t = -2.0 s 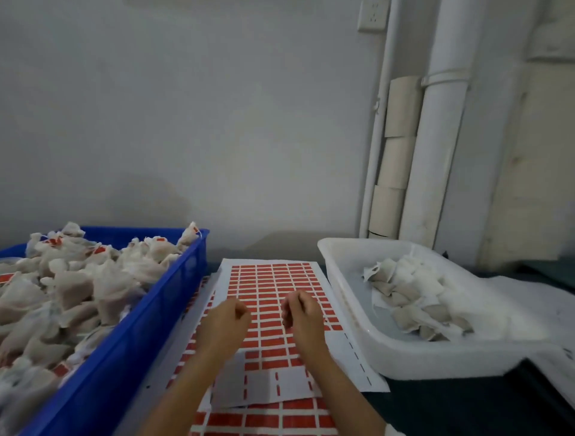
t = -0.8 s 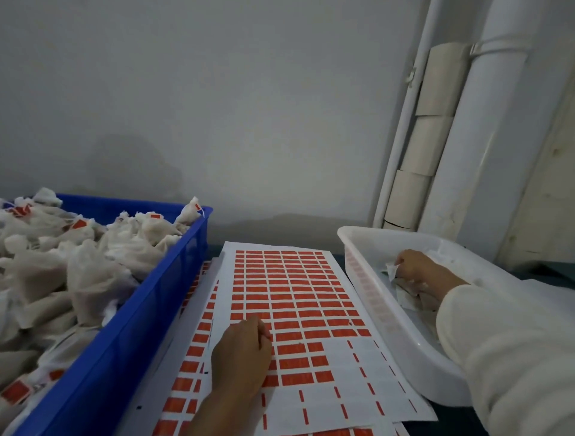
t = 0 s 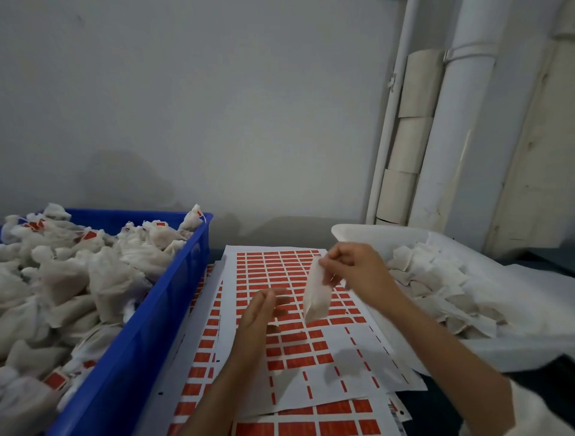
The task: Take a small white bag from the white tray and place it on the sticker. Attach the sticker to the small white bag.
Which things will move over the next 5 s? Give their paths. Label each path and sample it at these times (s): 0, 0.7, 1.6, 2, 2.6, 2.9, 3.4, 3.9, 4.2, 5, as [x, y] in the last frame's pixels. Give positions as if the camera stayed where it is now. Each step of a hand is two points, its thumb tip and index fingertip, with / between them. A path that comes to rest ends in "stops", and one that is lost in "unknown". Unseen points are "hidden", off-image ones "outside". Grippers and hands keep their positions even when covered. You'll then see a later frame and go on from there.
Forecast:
small white drawstring bag: [316, 292] [297, 331] [300, 350] [313, 340] [279, 332] [277, 336] [274, 335] [277, 326] [290, 329] [291, 331]
left hand: [268, 290]/[281, 288] [297, 310]/[289, 303] [279, 312]/[293, 311] [326, 345]/[320, 311] [298, 309]/[299, 316] [288, 307]/[289, 314] [280, 304]/[280, 307] [288, 304]/[287, 309] [308, 318]/[307, 319] [307, 315]/[305, 316]
right hand: [319, 257]/[321, 265] [309, 311]/[300, 299] [308, 308]/[308, 310] [314, 305]/[314, 307] [304, 312]/[304, 317] [302, 318]/[309, 326] [311, 314]/[315, 321] [312, 311]/[317, 317] [301, 310]/[305, 287] [303, 321]/[310, 328]

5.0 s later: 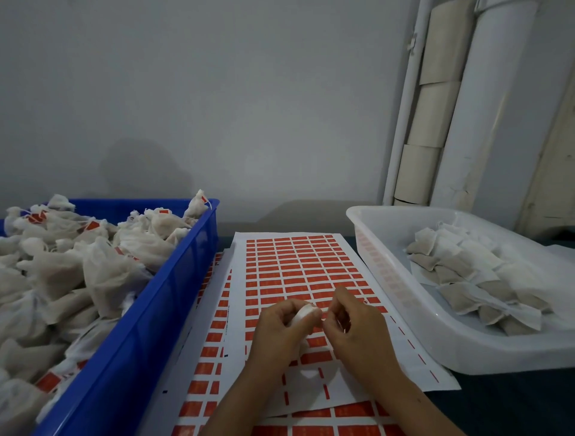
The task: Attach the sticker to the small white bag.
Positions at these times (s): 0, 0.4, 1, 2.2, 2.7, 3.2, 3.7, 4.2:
small white drawstring bag: [304, 324] [296, 325] [306, 328] [310, 336] stops
left hand: [322, 306]/[319, 307] [289, 292]/[299, 295] [304, 301]/[315, 297] [309, 307]/[299, 308] [320, 310]/[309, 294] [324, 309]/[320, 299] [320, 310]/[309, 295] [311, 307]/[312, 299]
right hand: [317, 312]/[325, 321] [314, 312]/[317, 314] [316, 313]/[312, 312] [312, 309]/[319, 316] [320, 306]/[315, 312] [321, 307]/[310, 310] [321, 303]/[314, 296] [313, 311]/[309, 307]

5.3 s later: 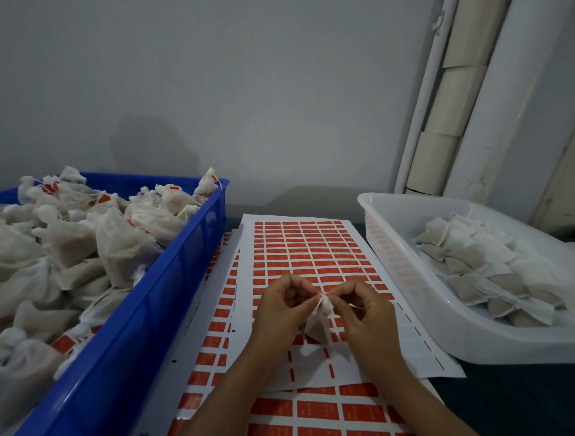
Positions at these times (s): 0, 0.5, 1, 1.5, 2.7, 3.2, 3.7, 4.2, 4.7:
small white drawstring bag: [319, 321] [320, 320] [319, 319] [322, 318] [316, 322] [321, 324] [312, 325] [305, 317] [308, 315]
left hand: [322, 296]/[320, 291] [320, 294]/[318, 294] [321, 292]/[318, 283] [333, 295]/[331, 284] [303, 286]/[315, 282] [335, 294]/[330, 288] [319, 284]/[327, 295] [310, 282]/[315, 304] [319, 291]/[323, 304]
right hand: [327, 294]/[327, 295] [326, 298]/[321, 294] [325, 294]/[330, 294] [323, 294]/[332, 290] [331, 291]/[323, 289] [333, 288]/[329, 285] [329, 295]/[338, 295] [337, 288]/[344, 291] [319, 302]/[316, 297]

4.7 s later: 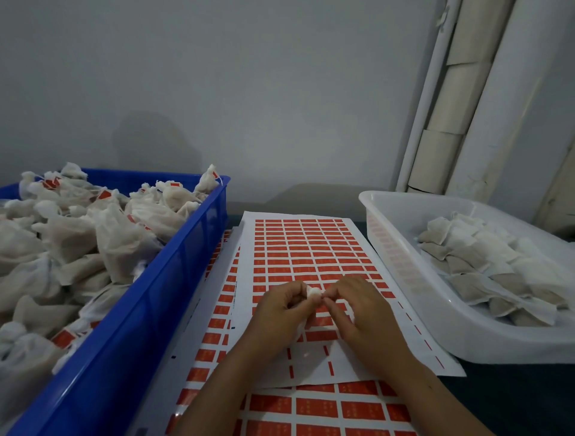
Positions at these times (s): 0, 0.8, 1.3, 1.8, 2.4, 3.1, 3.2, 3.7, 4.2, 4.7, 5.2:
small white drawstring bag: [308, 313] [281, 302] [230, 290] [229, 292] [228, 325] [233, 319] [237, 317] [238, 320] [233, 282] [234, 281] [224, 288]
left hand: [319, 289]/[323, 302] [291, 295]/[286, 312] [228, 282]/[228, 291] [221, 289]/[225, 292] [256, 299]/[237, 288] [252, 293]/[240, 284] [256, 288]/[229, 278] [266, 293]/[243, 277] [264, 293]/[243, 279] [266, 295]/[246, 279] [253, 303]/[233, 291]
right hand: [320, 300]/[316, 294] [294, 301]/[297, 312] [272, 331]/[279, 315] [280, 322]/[277, 308] [262, 360]/[281, 313] [282, 325]/[297, 322] [284, 323]/[297, 318] [284, 315]/[291, 310] [295, 307]/[297, 314] [291, 310]/[292, 318] [267, 331]/[273, 325]

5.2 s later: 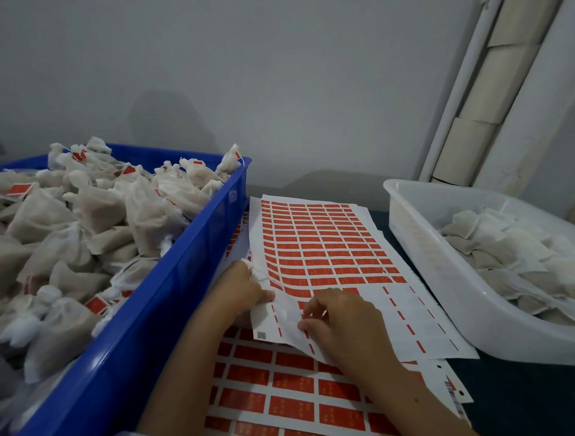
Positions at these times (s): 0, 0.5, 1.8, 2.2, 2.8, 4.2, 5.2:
left hand: [274, 285]/[254, 271] [275, 285]/[258, 270] [292, 298]/[266, 284] [297, 298]/[273, 282] [296, 300]/[275, 286] [294, 291]/[270, 280] [300, 287]/[275, 263]
right hand: [290, 313]/[295, 308] [297, 304]/[299, 298] [291, 313]/[299, 305] [302, 307]/[305, 313] [294, 313]/[302, 316] [294, 314]/[314, 314] [322, 296]/[323, 301]

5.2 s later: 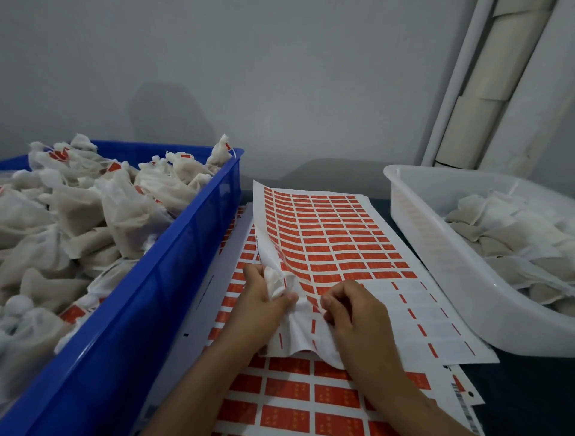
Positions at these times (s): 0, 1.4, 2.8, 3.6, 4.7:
small white drawstring bag: hidden hidden [284, 300] [295, 317] [298, 316]
red sticker: hidden [320, 305] [340, 288] [342, 249] [348, 241]
left hand: [296, 283]/[269, 260] [290, 282]/[270, 258] [301, 302]/[290, 287] [293, 243]/[310, 268] [292, 243]/[313, 258]
right hand: [320, 292]/[320, 298] [320, 294]/[321, 301] [352, 272]/[342, 282] [336, 265]/[328, 273] [330, 281]/[331, 271]

